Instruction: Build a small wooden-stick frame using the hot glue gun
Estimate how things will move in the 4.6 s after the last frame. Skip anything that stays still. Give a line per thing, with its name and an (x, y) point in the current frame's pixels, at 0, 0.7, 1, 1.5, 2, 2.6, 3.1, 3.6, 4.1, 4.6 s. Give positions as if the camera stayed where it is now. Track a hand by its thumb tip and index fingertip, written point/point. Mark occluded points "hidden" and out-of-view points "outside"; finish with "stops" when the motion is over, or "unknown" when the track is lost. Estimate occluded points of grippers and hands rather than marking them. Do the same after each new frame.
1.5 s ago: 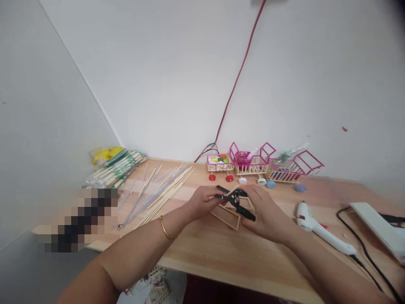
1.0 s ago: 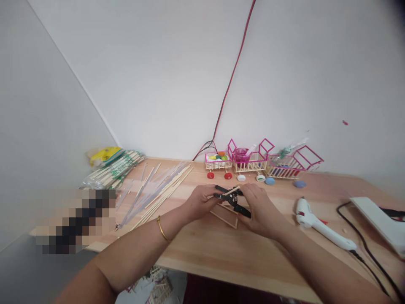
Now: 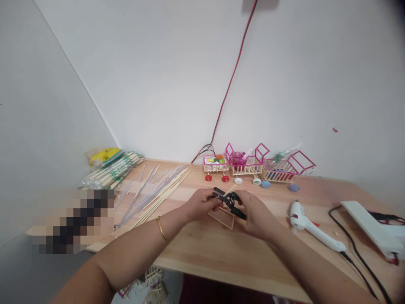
black and green cutting pliers: (230, 202) (227, 203) (229, 199) (234, 194) (249, 197) (255, 199) (246, 204) stops
short wooden stick pieces: (223, 195) (218, 201) (205, 183) (207, 191) (205, 187) (197, 180) (193, 175) (188, 171) (190, 172) (198, 179)
left hand: (224, 200)/(222, 206) (226, 197)/(220, 200) (211, 182)/(208, 187) (213, 188)/(211, 187) (211, 186)/(207, 184) (199, 176)/(200, 176) (196, 174)/(197, 175) (191, 170)/(192, 170) (194, 172)/(195, 172) (202, 177)/(202, 176)
right hand: (236, 214)/(231, 201) (236, 213)/(233, 204) (235, 210)/(234, 198) (240, 206)/(243, 188) (248, 200)/(253, 185) (249, 196)/(253, 188) (215, 191)/(218, 190) (186, 232)/(183, 224) outside/(157, 301) outside

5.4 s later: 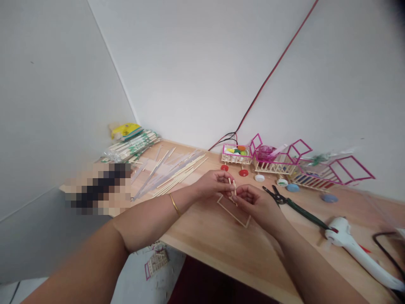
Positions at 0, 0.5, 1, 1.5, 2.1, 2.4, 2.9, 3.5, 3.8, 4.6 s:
short wooden stick pieces: (232, 188) (248, 182) (243, 183) (234, 191) (233, 190) (233, 190) (232, 190) stops
left hand: (236, 189)/(234, 184) (228, 194)/(222, 192) (223, 200)/(218, 203) (233, 189)/(234, 187) (235, 193)/(232, 190) (234, 192)/(232, 191) (234, 192)/(231, 190) (234, 192)/(231, 190) (234, 193)/(232, 190) (229, 198)/(227, 198)
right hand: (233, 197)/(234, 195) (248, 190)/(252, 190) (242, 191)/(246, 192) (236, 194)/(233, 195) (230, 197)/(230, 200) (231, 202)/(230, 201) (234, 204)/(233, 204) stops

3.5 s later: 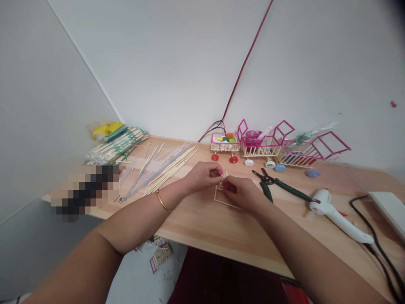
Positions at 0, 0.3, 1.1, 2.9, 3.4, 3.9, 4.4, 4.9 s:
white hot glue gun: (333, 214) (333, 214) (333, 214) (270, 169) (251, 190) (249, 190) stops
left hand: (224, 180)/(222, 178) (224, 181)/(222, 178) (220, 186)/(218, 186) (221, 187)/(220, 186) (221, 186)/(219, 185) stops
right hand: (227, 190)/(225, 190) (227, 190)/(225, 191) (228, 190)/(225, 190) (262, 179)/(260, 180) (246, 198)/(253, 199) (242, 197)/(250, 199) stops

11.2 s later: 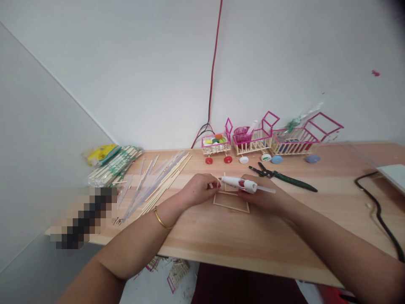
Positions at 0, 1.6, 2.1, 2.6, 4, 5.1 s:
white hot glue gun: (242, 184) (277, 174) (274, 177) (276, 177) (281, 181) (281, 181)
right hand: (241, 192)/(245, 192) (283, 182)/(277, 175) (286, 185)/(274, 177) (283, 182)/(277, 166) (226, 182)/(223, 180) (240, 193)/(242, 196)

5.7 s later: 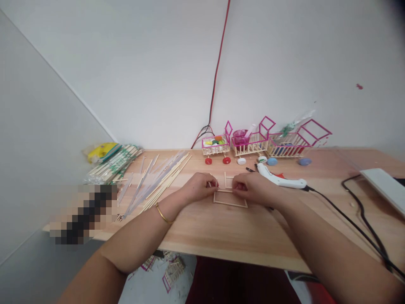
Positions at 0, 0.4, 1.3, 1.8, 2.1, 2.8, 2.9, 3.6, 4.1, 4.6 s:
right hand: (237, 189)/(236, 191) (225, 183)/(220, 179) (218, 182)/(217, 183) (217, 183)/(217, 184) (217, 182)/(216, 184) (219, 183)/(216, 180) (219, 183)/(216, 181) (218, 181)/(216, 183) (221, 180)/(218, 180) (219, 185)/(221, 186)

